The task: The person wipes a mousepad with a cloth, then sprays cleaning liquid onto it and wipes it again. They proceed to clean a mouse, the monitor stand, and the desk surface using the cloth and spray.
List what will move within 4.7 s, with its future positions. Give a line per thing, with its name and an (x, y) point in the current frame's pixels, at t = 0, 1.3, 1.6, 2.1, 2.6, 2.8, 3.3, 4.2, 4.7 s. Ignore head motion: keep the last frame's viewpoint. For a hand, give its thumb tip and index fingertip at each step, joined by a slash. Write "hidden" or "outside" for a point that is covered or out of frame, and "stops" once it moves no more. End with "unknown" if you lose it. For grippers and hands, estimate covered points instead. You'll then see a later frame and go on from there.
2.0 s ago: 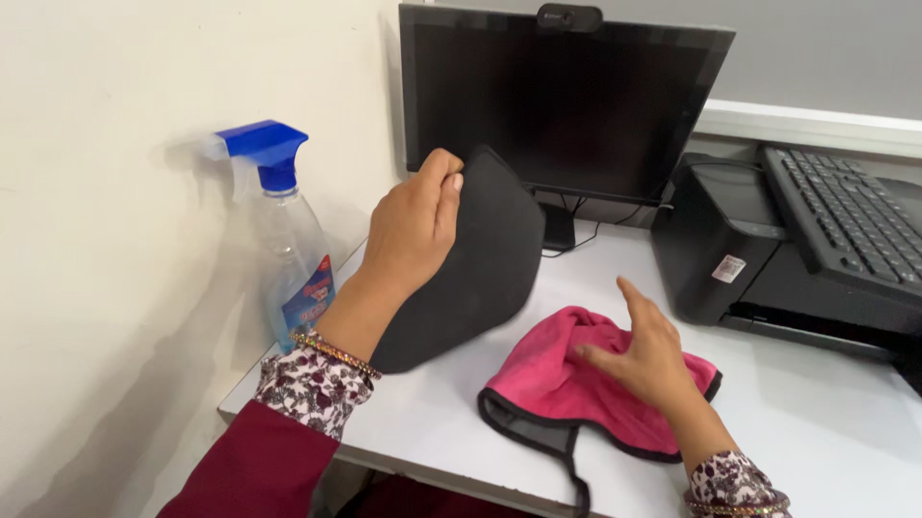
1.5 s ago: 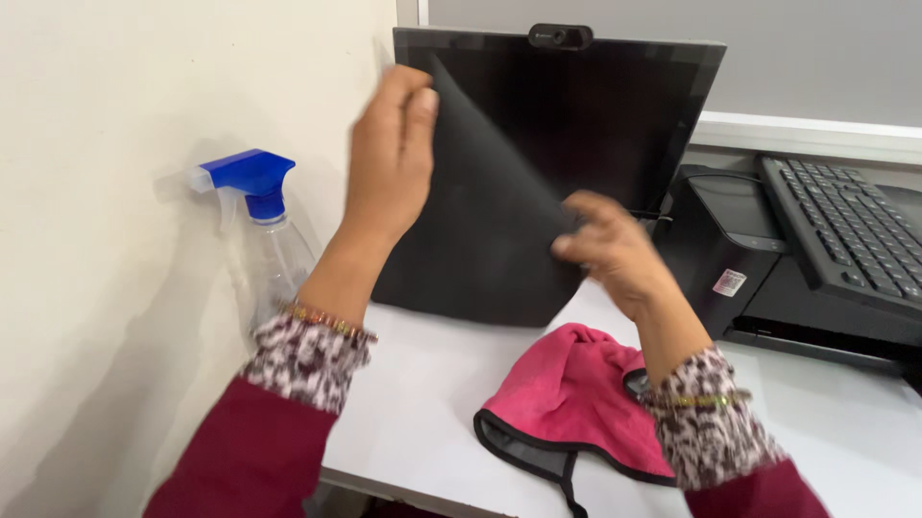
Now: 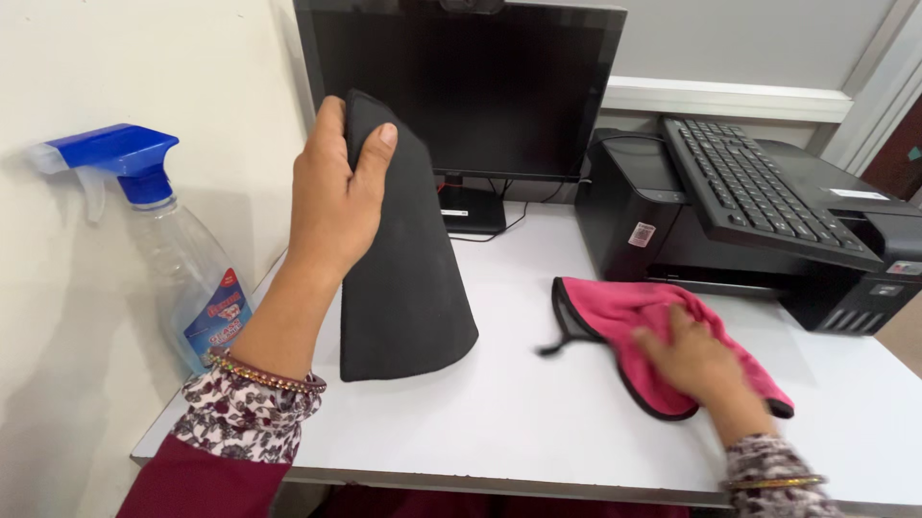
black mousepad: (403, 266) (410, 238) (410, 301) (506, 296) (453, 368) (470, 353) stops
pink and gray cleaning cloth: (663, 342) (451, 402) (598, 298) (660, 281) (549, 353) (539, 348) (463, 373) (461, 332) (465, 349)
left hand: (390, 123)/(370, 142) (333, 7)/outside (359, 168)/(388, 174) (422, 227)/(431, 226) (394, 304)/(394, 286) (403, 317)/(370, 265) (450, 400)/(392, 334) (417, 374)/(369, 307) (524, 399)/(490, 305)
right hand: (639, 329)/(682, 294) (493, 344)/(479, 318) (642, 292)/(636, 263) (707, 275)/(712, 247) (517, 355)/(528, 302) (504, 361)/(515, 308) (462, 372)/(439, 348) (500, 283)/(477, 288) (502, 358)/(500, 335)

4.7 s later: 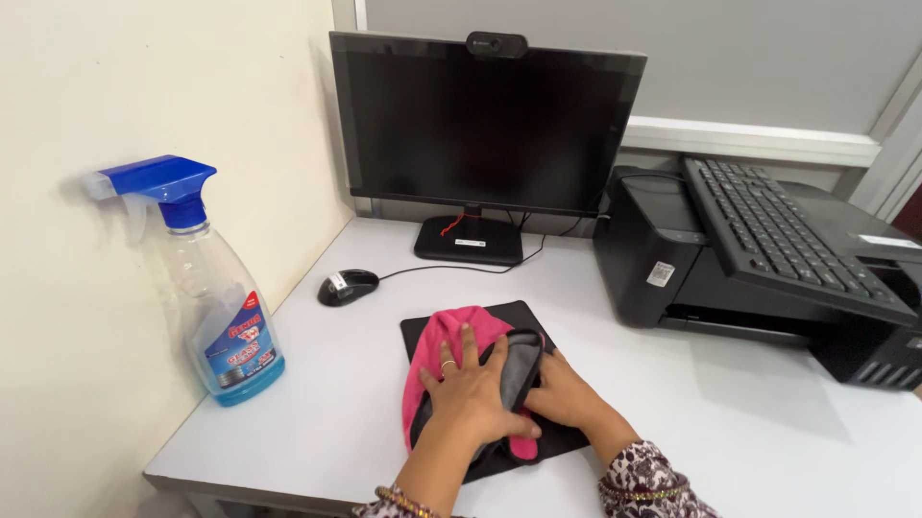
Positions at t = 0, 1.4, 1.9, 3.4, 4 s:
black mousepad: (490, 381) (490, 381) (490, 381) (486, 240) (484, 327)
pink and gray cleaning cloth: (473, 377) (458, 378) (450, 310) (390, 251) (355, 285)
left hand: (531, 433)/(500, 333) (473, 389)/(487, 370) (456, 324)/(477, 287) (372, 295)/(380, 210) (346, 306)/(318, 226)
right hand: (511, 389)/(510, 365) (525, 388)/(514, 337) (503, 387)/(501, 344) (514, 214)/(529, 201) (531, 274)/(525, 291)

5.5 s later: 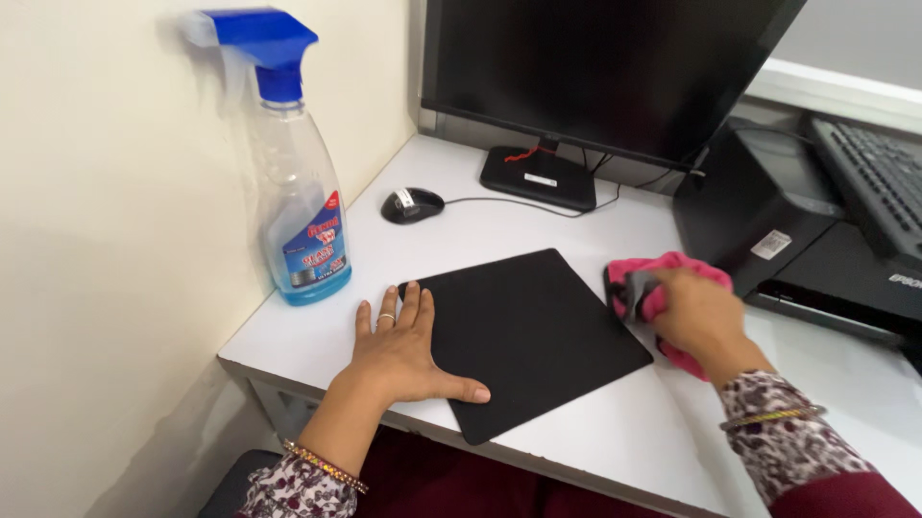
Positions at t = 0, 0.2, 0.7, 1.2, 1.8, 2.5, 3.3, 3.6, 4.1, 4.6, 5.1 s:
black mousepad: (521, 338) (521, 338) (521, 338) (521, 338) (521, 338) (533, 343) (581, 295) (556, 321) (550, 395) (546, 404) (546, 404)
pink and gray cleaning cloth: (666, 302) (545, 288) (521, 261) (554, 278) (573, 336) (677, 292) (677, 292) (686, 301) (684, 290) (566, 353) (553, 315)
left hand: (487, 400)/(427, 293) (483, 409)/(430, 298) (486, 409)/(423, 297) (482, 408)/(423, 296) (488, 408)/(427, 294) (463, 327)/(420, 280) (596, 117)/(607, 138) (685, 245)/(682, 243) (517, 355)/(491, 276) (512, 395)/(458, 302) (518, 400)/(444, 287)
right hand: (651, 319)/(644, 273) (558, 320)/(553, 273) (522, 288)/(527, 237) (561, 296)/(573, 245) (583, 382)/(591, 317) (682, 321)/(705, 291) (681, 317)/(707, 284) (684, 318)/(710, 287) (686, 319)/(692, 287) (590, 386)/(592, 339) (566, 330)/(574, 287)

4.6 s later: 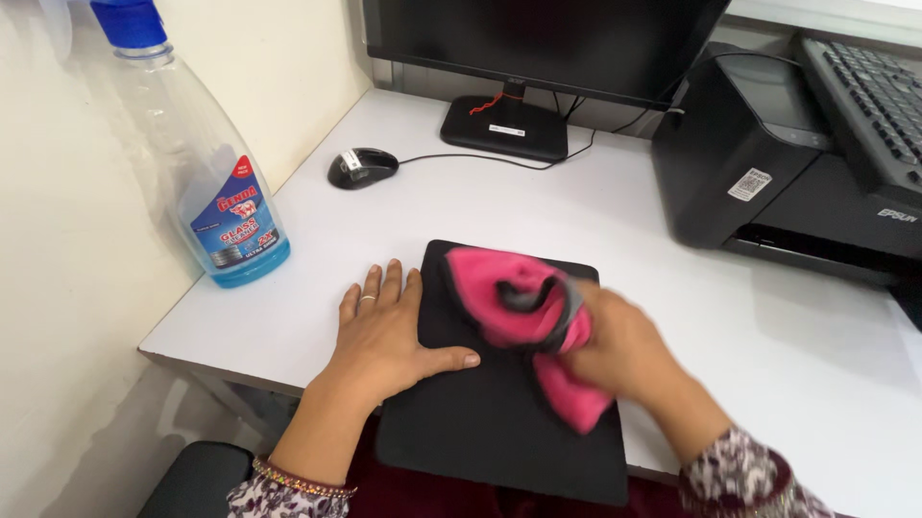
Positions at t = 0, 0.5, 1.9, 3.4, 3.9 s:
pink and gray cleaning cloth: (530, 317) (514, 280) (644, 256) (693, 410) (693, 410)
clear spray bottle with blue trigger head: (190, 144) (190, 144) (190, 144) outside outside
left hand: (469, 365)/(410, 271) (474, 370)/(389, 256) (467, 371)/(401, 298) outside/(424, 416) outside/(452, 417)
right hand: (551, 350)/(552, 300) (523, 293)/(532, 245) (617, 282)/(668, 213) outside/(728, 501) outside/(637, 517)

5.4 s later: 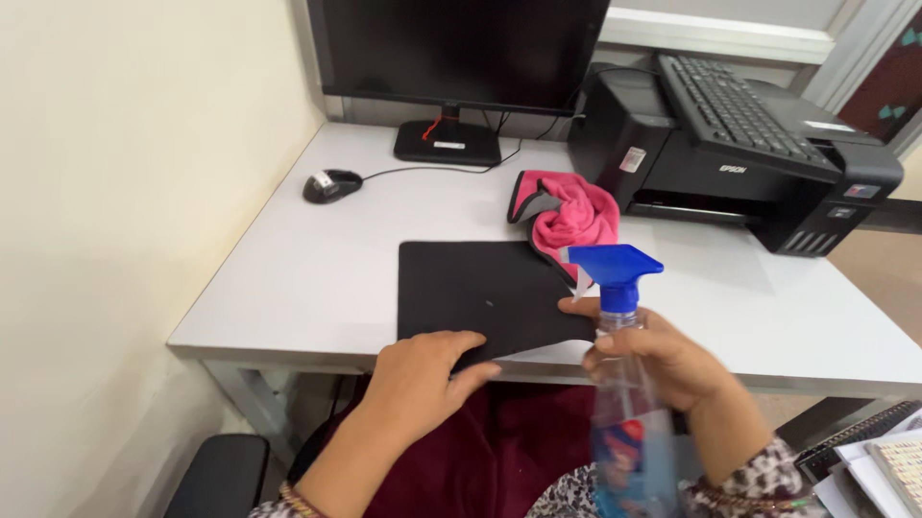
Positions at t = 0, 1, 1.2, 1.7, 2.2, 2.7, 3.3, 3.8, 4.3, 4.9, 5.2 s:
black mousepad: (487, 299) (461, 296) (450, 293) (463, 291) (459, 294) stops
pink and gray cleaning cloth: (568, 219) (568, 219) (568, 219) (568, 219) (568, 219) (568, 219) (549, 216) (457, 208) (465, 244) (371, 287) (376, 242)
clear spray bottle with blue trigger head: (628, 396) (634, 372) (572, 379) (685, 380) (537, 259) (426, 111) (433, 119) stops
left hand: (485, 363)/(478, 341) (374, 268)/(373, 276) (378, 274)/(377, 270) (378, 275)/(376, 267) (377, 267)/(375, 264) (357, 257)/(352, 248) (361, 264)/(355, 250) (370, 274)/(351, 259) (365, 271)/(334, 251) (343, 282)/(335, 278) (356, 287)/(333, 263)
right hand: (606, 344)/(571, 310) (588, 310)/(571, 278) (518, 326)/(509, 305) (641, 320)/(633, 302) (480, 223)/(471, 195) (407, 74)/(428, 58) (535, 222)/(564, 191) (482, 230)/(479, 188) (474, 254)/(476, 229) (382, 313)/(365, 288) (398, 259)/(386, 229)

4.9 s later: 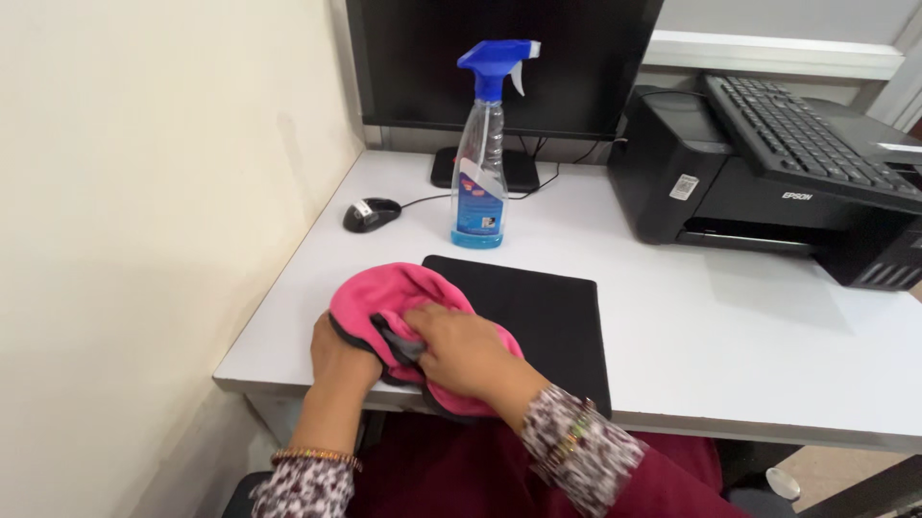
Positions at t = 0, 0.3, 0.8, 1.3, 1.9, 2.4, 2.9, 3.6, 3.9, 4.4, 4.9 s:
black mousepad: (511, 328) (511, 328) (511, 328) (511, 328) (511, 328) (511, 328) (511, 328) (508, 343) (511, 321) (503, 267) (597, 214)
pink and gray cleaning cloth: (418, 331) (421, 280) (548, 294) (491, 356) (553, 296) (489, 323) (688, 303) (704, 302) stops
left hand: (385, 318)/(376, 312) (397, 323)/(374, 296) (401, 321)/(374, 293) (399, 325)/(378, 290) (401, 320)/(374, 293) (382, 321)/(378, 273) (482, 258)/(474, 198) (437, 318)/(411, 312) (434, 286)/(417, 290) (412, 261)/(403, 272) (584, 402)/(547, 297)
right hand: (425, 353)/(408, 326) (439, 292)/(427, 262) (553, 308)/(550, 278) (500, 381)/(494, 331) (548, 311)/(550, 285) (495, 351)/(489, 314) (676, 323)/(684, 293) (557, 298)/(573, 270) (570, 279)/(580, 270) (595, 266)/(580, 269) (629, 190)/(605, 174)

